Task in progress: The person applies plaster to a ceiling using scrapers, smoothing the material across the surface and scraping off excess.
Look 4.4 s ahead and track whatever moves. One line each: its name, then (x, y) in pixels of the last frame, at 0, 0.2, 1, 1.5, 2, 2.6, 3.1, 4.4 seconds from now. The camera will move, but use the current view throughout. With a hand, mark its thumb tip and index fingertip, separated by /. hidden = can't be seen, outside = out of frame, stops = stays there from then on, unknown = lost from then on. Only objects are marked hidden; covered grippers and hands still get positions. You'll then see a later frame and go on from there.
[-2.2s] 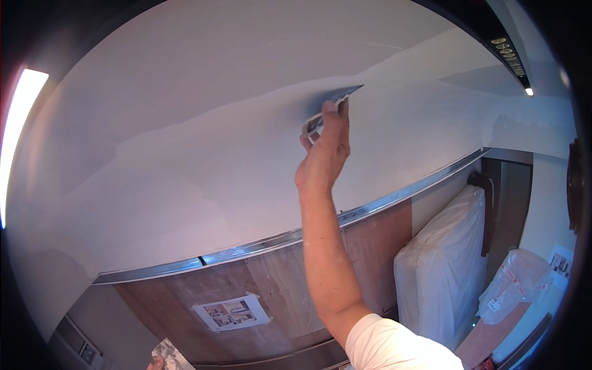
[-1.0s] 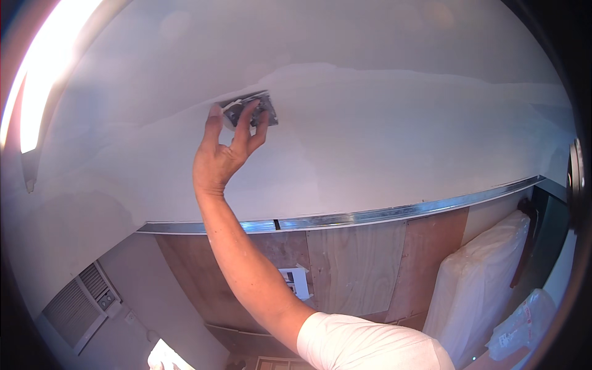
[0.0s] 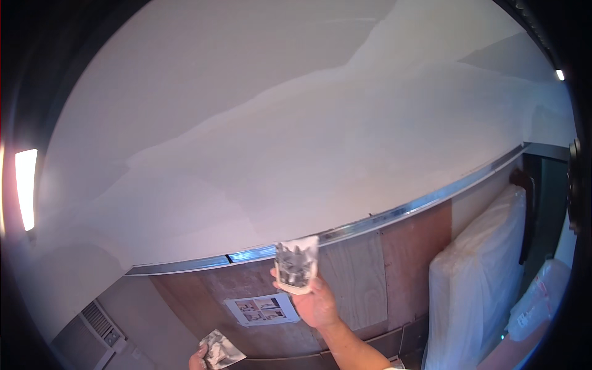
metal scraper with cream grip: (297, 265) (311, 271) (324, 293) (327, 302) (317, 302) (322, 309) (335, 320) (325, 339)
metal scraper with plaster lump: (221, 351) (235, 344) (252, 328) (283, 293) (274, 282) (276, 289) (290, 343) (300, 348)
left hand: (207, 346)/(214, 340) (220, 340)/(228, 334) (240, 319)/(249, 312) (273, 280)/(281, 278) (270, 284)/(275, 276) (267, 294)/(272, 282) (274, 339)/(283, 333) (290, 339)/(296, 335)
right hand: (312, 280)/(291, 255) (327, 289)/(307, 263) (334, 315)/(324, 281) (346, 332)/(323, 311) (325, 328)/(312, 303) (332, 332)/(317, 315) (356, 313)/(331, 317) (348, 355)/(328, 348)

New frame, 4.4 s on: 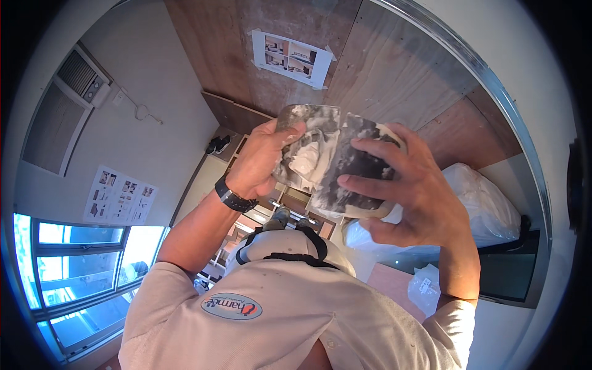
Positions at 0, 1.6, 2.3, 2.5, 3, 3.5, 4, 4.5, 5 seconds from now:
metal scraper with cream grip: (361, 167) (439, 145) hidden hidden hidden hidden hidden hidden hidden
metal scraper with plaster lump: (307, 147) (268, 140) (253, 99) (247, 100) (208, 124) (176, 135) (158, 150) (177, 117) (243, 97)
left hand: (302, 125)/(313, 122) (266, 123)/(285, 114) (247, 119)/(252, 103) (242, 119)/(248, 103) (205, 132)/(210, 119) (169, 150)/(178, 142) (146, 165)/(161, 167) (181, 142)/(189, 130) (234, 121)/(240, 108)
right hand: (372, 222)/(354, 187) (475, 176)/(436, 126) unknown

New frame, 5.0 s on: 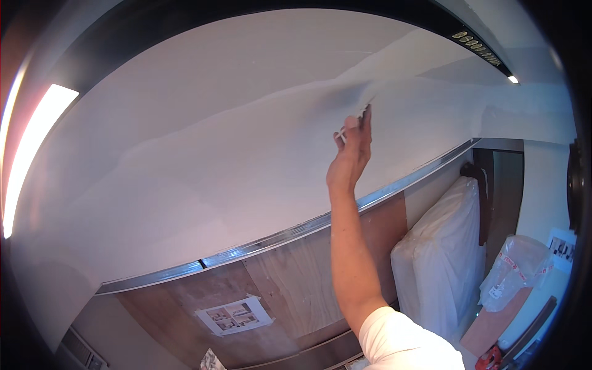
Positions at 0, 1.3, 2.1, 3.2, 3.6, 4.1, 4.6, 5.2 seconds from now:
metal scraper with cream grip: (356, 120) (195, 141) (216, 185) (305, 109) (333, 135) (345, 104) (258, 158) (382, 100)
metal scraper with plaster lump: (212, 361) outside outside (204, 360) (213, 356) (216, 355) (216, 353) (224, 350)
left hand: outside/(216, 367) outside outside outside outside/(221, 369) outside/(221, 364) outside/(219, 369) (231, 366)/(227, 359)
right hand: (352, 120)/(366, 109) (167, 156)/(207, 131) (199, 201)/(224, 167) (284, 112)/(313, 101) (318, 144)/(334, 126) (344, 100)/(355, 95) (241, 175)/(269, 142) (388, 101)/(388, 95)

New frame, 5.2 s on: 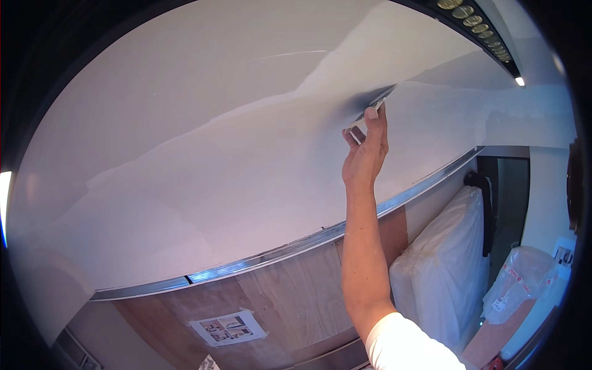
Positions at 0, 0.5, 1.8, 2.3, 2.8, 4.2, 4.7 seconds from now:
metal scraper with cream grip: (369, 112) (253, 133) (266, 215) (385, 193) (381, 135) (194, 153) (119, 209)
metal scraper with plaster lump: (209, 364) outside outside (216, 369) (211, 364) outside outside
right hand: (374, 113)/(377, 105) (236, 139)/(276, 116) (291, 230)/(270, 199) (387, 195)/(385, 185) (381, 137)/(383, 129) (185, 183)/(182, 147) (124, 237)/(106, 212)

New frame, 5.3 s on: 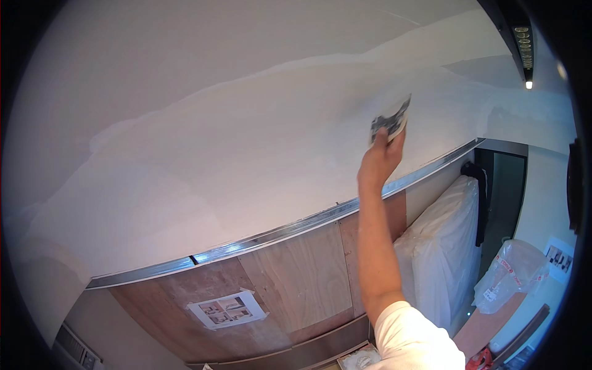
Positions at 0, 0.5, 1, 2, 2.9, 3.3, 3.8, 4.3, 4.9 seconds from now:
metal scraper with cream grip: (391, 122) (322, 102) (156, 151) outside (300, 338) (299, 350) (364, 191) (393, 87) (279, 98)
metal scraper with plaster lump: (206, 367) outside outside outside (255, 358) (259, 342) (244, 343) (223, 352) (206, 369)
left hand: outside outside outside (221, 365)/(232, 359) (240, 360)/(246, 353) (244, 344)/(250, 334) (231, 344)/(238, 331) (225, 361)/(219, 348) outside/(202, 365)
right hand: (383, 130)/(396, 116) (301, 124)/(329, 90) (145, 179)/(144, 147) outside (320, 343)/(301, 339) (306, 346)/(295, 348) (376, 204)/(378, 190) (373, 100)/(393, 81) (261, 134)/(265, 97)

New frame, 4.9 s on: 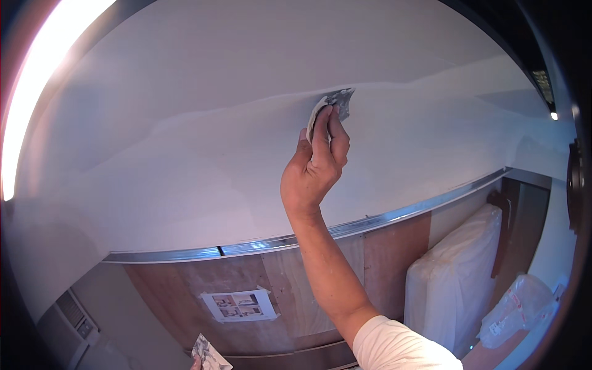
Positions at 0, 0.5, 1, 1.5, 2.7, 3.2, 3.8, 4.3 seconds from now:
metal scraper with cream grip: (330, 111) (212, 138) (157, 196) (281, 310) (327, 336) (336, 329) (312, 352) (303, 357)
metal scraper with plaster lump: (210, 355) (185, 365) (184, 360) (235, 356) (296, 355) (297, 360) (298, 368) outside
left hand: (216, 365)/(206, 351) outside/(185, 364) outside/(188, 365) (244, 363)/(228, 344) (281, 348)/(295, 346) (277, 347)/(292, 340) (275, 359)/(290, 349) (258, 361)/(275, 350)
right hand: (309, 141)/(318, 108) (197, 163)/(195, 137) (167, 218)/(162, 193) (292, 311)/(289, 298) (343, 339)/(321, 333) (365, 329)/(327, 324) outside/(310, 341) outside/(305, 347)

